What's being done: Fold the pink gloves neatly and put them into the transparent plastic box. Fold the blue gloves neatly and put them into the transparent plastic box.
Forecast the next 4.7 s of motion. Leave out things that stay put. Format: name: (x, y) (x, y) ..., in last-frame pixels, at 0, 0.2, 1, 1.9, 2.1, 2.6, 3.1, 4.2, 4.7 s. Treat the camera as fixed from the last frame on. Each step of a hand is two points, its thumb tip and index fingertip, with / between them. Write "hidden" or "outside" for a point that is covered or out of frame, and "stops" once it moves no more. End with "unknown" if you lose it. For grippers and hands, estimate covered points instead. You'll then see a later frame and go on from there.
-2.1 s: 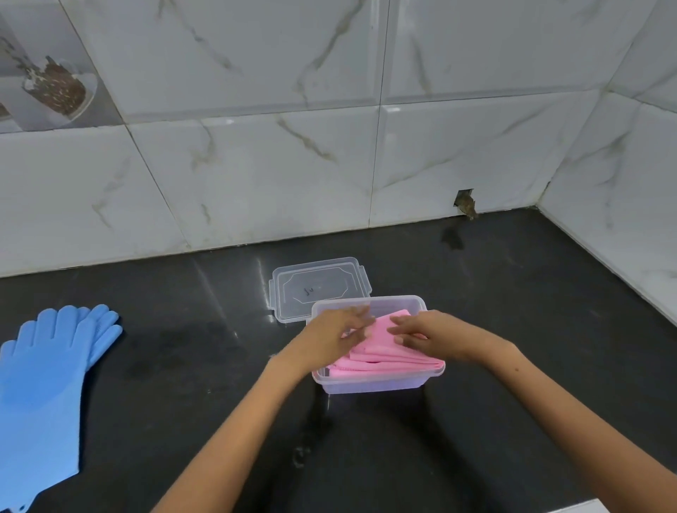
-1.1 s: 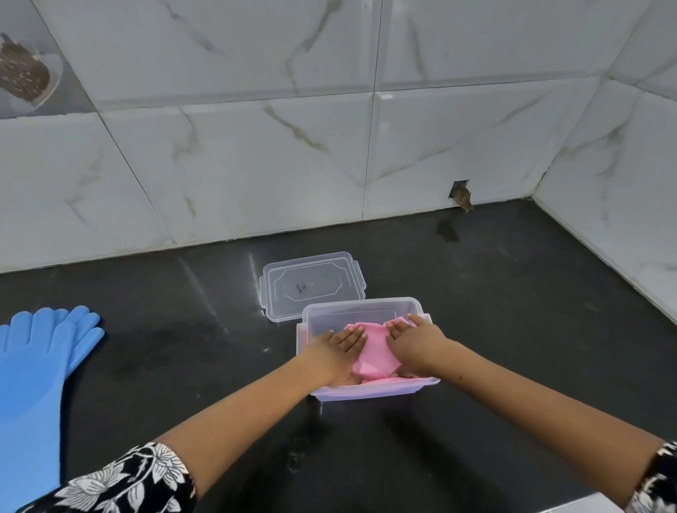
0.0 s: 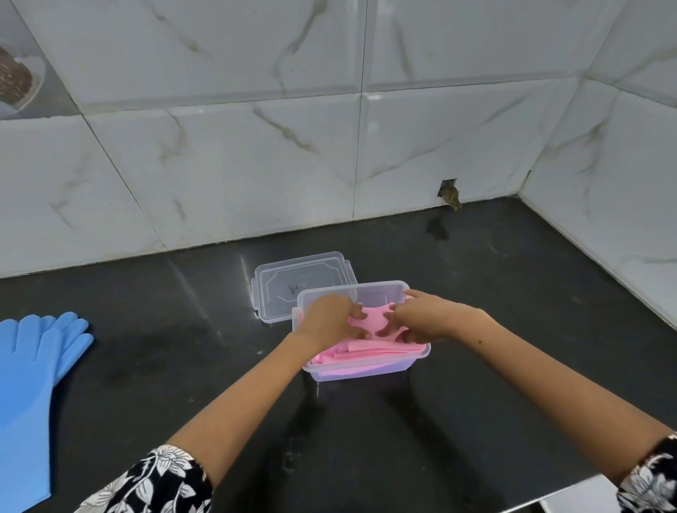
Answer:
folded pink gloves: (370, 337) (371, 337) (372, 342) (382, 331) stops
blue silicone glove: (23, 413) (23, 413) (23, 413) (23, 413) (23, 413) (27, 416) (164, 410) (131, 437) (131, 437)
blue silicone glove: (72, 341) (72, 341) (72, 341) (72, 341) (72, 341) (72, 341) outside outside outside
transparent plastic box with red latches: (360, 332) (360, 331) (361, 337) (376, 327) stops
left hand: (369, 326)/(363, 310) (363, 344)/(362, 311) (353, 344)/(368, 315) (90, 430)/(82, 402) (9, 472)/outside outside (52, 439)/(45, 400) (38, 437)/(19, 407) (5, 465)/(22, 457)
right hand: (398, 337)/(378, 331) (401, 343)/(386, 322) (404, 334)/(392, 326) (151, 406)/(140, 393) (100, 436)/(93, 414) (29, 401)/(34, 378) (176, 402)/(182, 373) (76, 426)/(99, 387) (23, 390)/(59, 382)

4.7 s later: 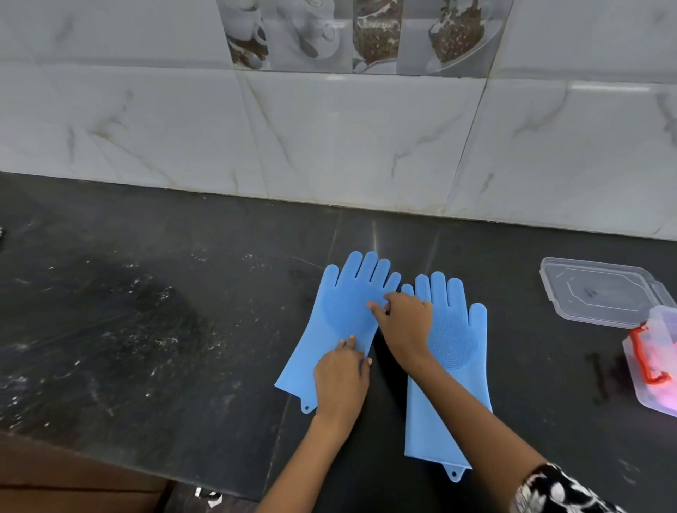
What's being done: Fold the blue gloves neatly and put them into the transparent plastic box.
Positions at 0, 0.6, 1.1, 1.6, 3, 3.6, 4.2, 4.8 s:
blue silicone glove: (449, 370) (449, 370) (518, 384) (512, 384) (493, 377) (493, 377) (492, 375) (483, 368)
blue silicone glove: (336, 333) (366, 329) (450, 377) (452, 376) (406, 364) stops
left hand: (366, 352)/(363, 350) (390, 337)/(386, 344) (514, 372)/(507, 354) (416, 341)/(429, 326) (434, 343)/(429, 313) (435, 340)/(428, 311) (563, 413)/(539, 411) (496, 381)/(488, 392)
right hand: (372, 299)/(386, 302) (401, 280)/(403, 273) (561, 345)/(564, 335) (490, 356)/(499, 325) (470, 345)/(477, 316) (473, 349)/(482, 320) (531, 328)/(537, 332) (500, 298)/(502, 296)

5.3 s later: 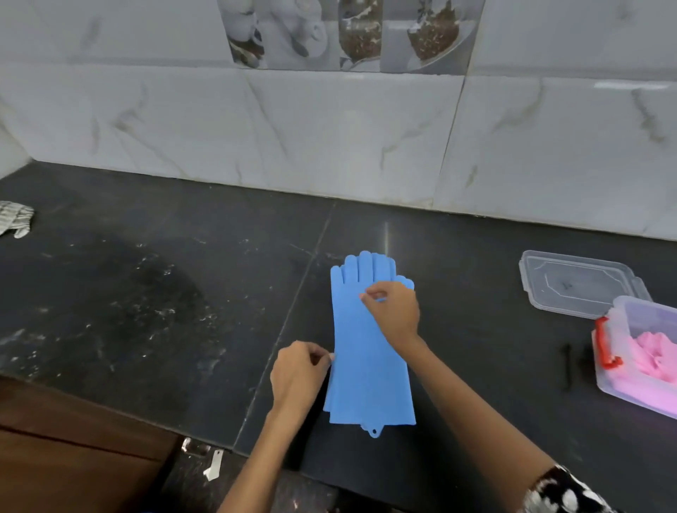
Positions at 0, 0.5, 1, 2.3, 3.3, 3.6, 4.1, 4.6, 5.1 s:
blue silicone glove: (369, 344) (373, 345) (374, 342) (374, 339) (376, 338) (379, 297) (383, 310) (389, 316) (386, 317)
blue silicone glove: (329, 391) (338, 355) (366, 341) (365, 338) (367, 337) (371, 296) (374, 309) (380, 315) (379, 316)
left hand: (331, 351)/(333, 358) (340, 290)/(335, 298) (347, 279)/(345, 275) (347, 330)/(341, 323) (331, 344)/(342, 336) (341, 306)/(344, 303) (352, 321)/(348, 332) (368, 330)/(379, 301) (380, 312)/(385, 285)
right hand: (364, 293)/(368, 292) (401, 286)/(410, 289) (411, 291)/(420, 289) (399, 367)/(410, 357) (408, 354)/(401, 344) (409, 321)/(404, 325) (416, 335)/(414, 352) (403, 337)/(413, 313) (393, 315)/(409, 288)

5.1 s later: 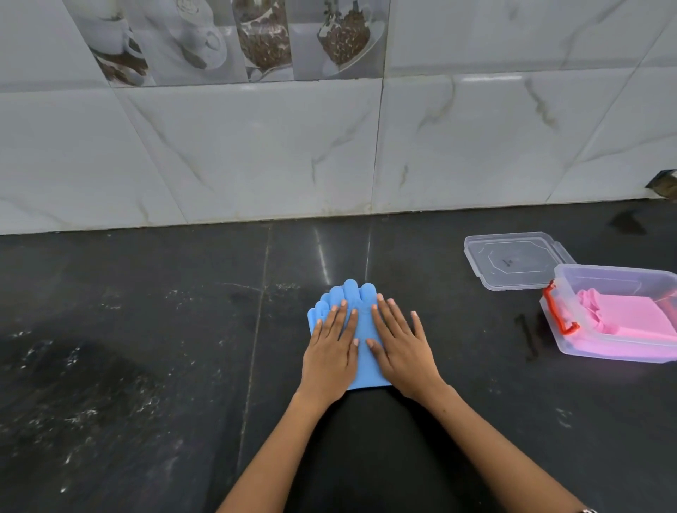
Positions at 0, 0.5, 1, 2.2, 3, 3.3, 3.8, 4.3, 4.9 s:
blue silicone glove: (360, 338) (362, 336) (399, 340) (392, 340) (449, 317) (604, 294) (671, 295) (649, 299) (632, 300)
blue silicone glove: (354, 342) (357, 340) (400, 357) (391, 358) (446, 339) (599, 316) (669, 313) (648, 316) (632, 313)
left hand: (353, 337)/(351, 306) (352, 335)/(351, 305) (387, 331)/(373, 335) (349, 358)/(340, 322) (397, 326)/(386, 284) (547, 297)/(533, 254) (621, 300)/(599, 266) (604, 303)/(577, 273) (623, 315)/(608, 275)
right hand: (369, 337)/(377, 303) (375, 381)/(371, 374) (433, 325)/(419, 306) (425, 341)/(422, 316) (489, 318)/(486, 286) (651, 301)/(649, 266) outside outside/(670, 276) (642, 322)/(633, 280)

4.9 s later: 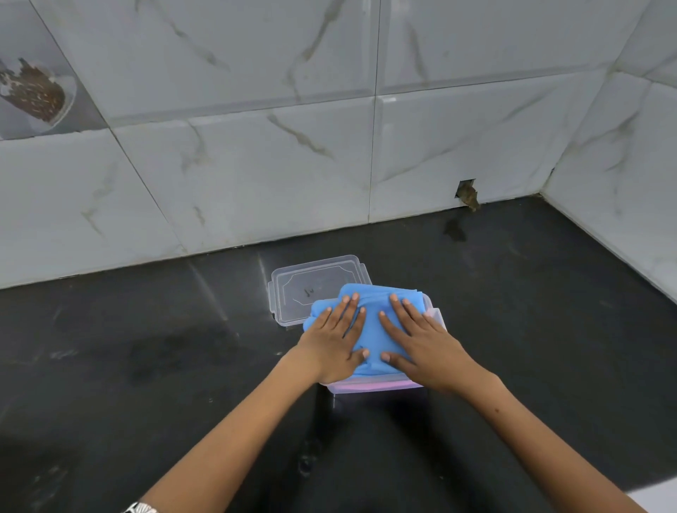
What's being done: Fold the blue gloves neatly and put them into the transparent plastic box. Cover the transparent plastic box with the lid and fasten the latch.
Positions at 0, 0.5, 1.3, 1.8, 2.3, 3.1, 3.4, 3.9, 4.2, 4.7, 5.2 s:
blue silicone glove: (372, 328) (375, 339) (379, 338) (375, 338) (372, 344) stops
transparent plastic lid: (317, 289) (317, 289) (317, 289) (317, 289) (322, 285) (327, 279) (346, 249) (375, 321) (376, 324) (376, 331) (374, 334)
left hand: (367, 345)/(362, 303) (362, 357)/(365, 321) (373, 354)/(369, 323) (365, 360)/(364, 319) (302, 289)/(309, 279) (267, 287)/(281, 281) (266, 263)/(264, 245) (315, 340)/(311, 322) (311, 338)/(316, 342) (319, 336)/(312, 341) (317, 338)/(313, 342)
right hand: (381, 350)/(381, 305) (381, 360)/(379, 322) (377, 363)/(396, 342) (384, 357)/(391, 335) (398, 279)/(401, 271) (379, 271)/(375, 270) (405, 247)/(412, 239) (427, 319)/(433, 323) (427, 323)/(436, 332) (422, 327)/(430, 333) (426, 326)/(426, 316)

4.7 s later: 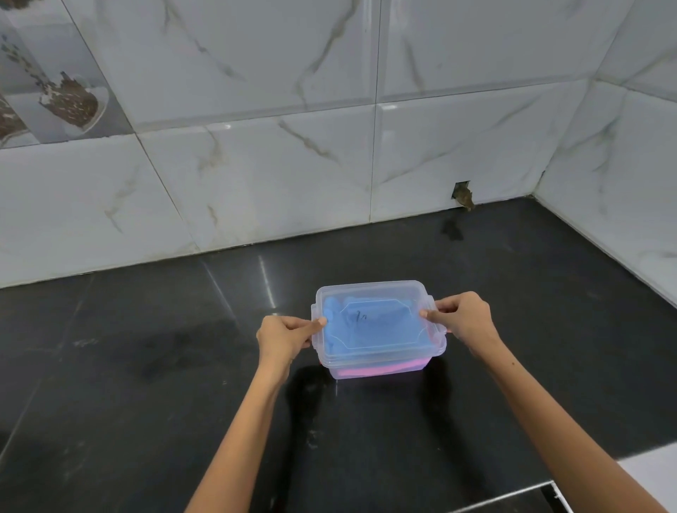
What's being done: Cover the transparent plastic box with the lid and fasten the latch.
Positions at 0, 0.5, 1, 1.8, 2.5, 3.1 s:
transparent plastic box with red latches: (379, 334) (379, 334) (375, 334) (364, 331) (267, 324) (268, 324)
transparent plastic lid: (378, 322) (376, 323) (372, 322) (362, 318) (267, 311) (267, 310)
left hand: (326, 320)/(319, 324) (324, 322)/(320, 327) (323, 320)/(314, 325) (302, 325)/(293, 309) (195, 328)/(188, 305) (196, 327)/(188, 305)
right hand: (420, 312)/(427, 318) (424, 311)/(424, 302) (417, 308)/(435, 330) (422, 316)/(432, 292) (305, 305)/(320, 277) (303, 304)/(319, 277)

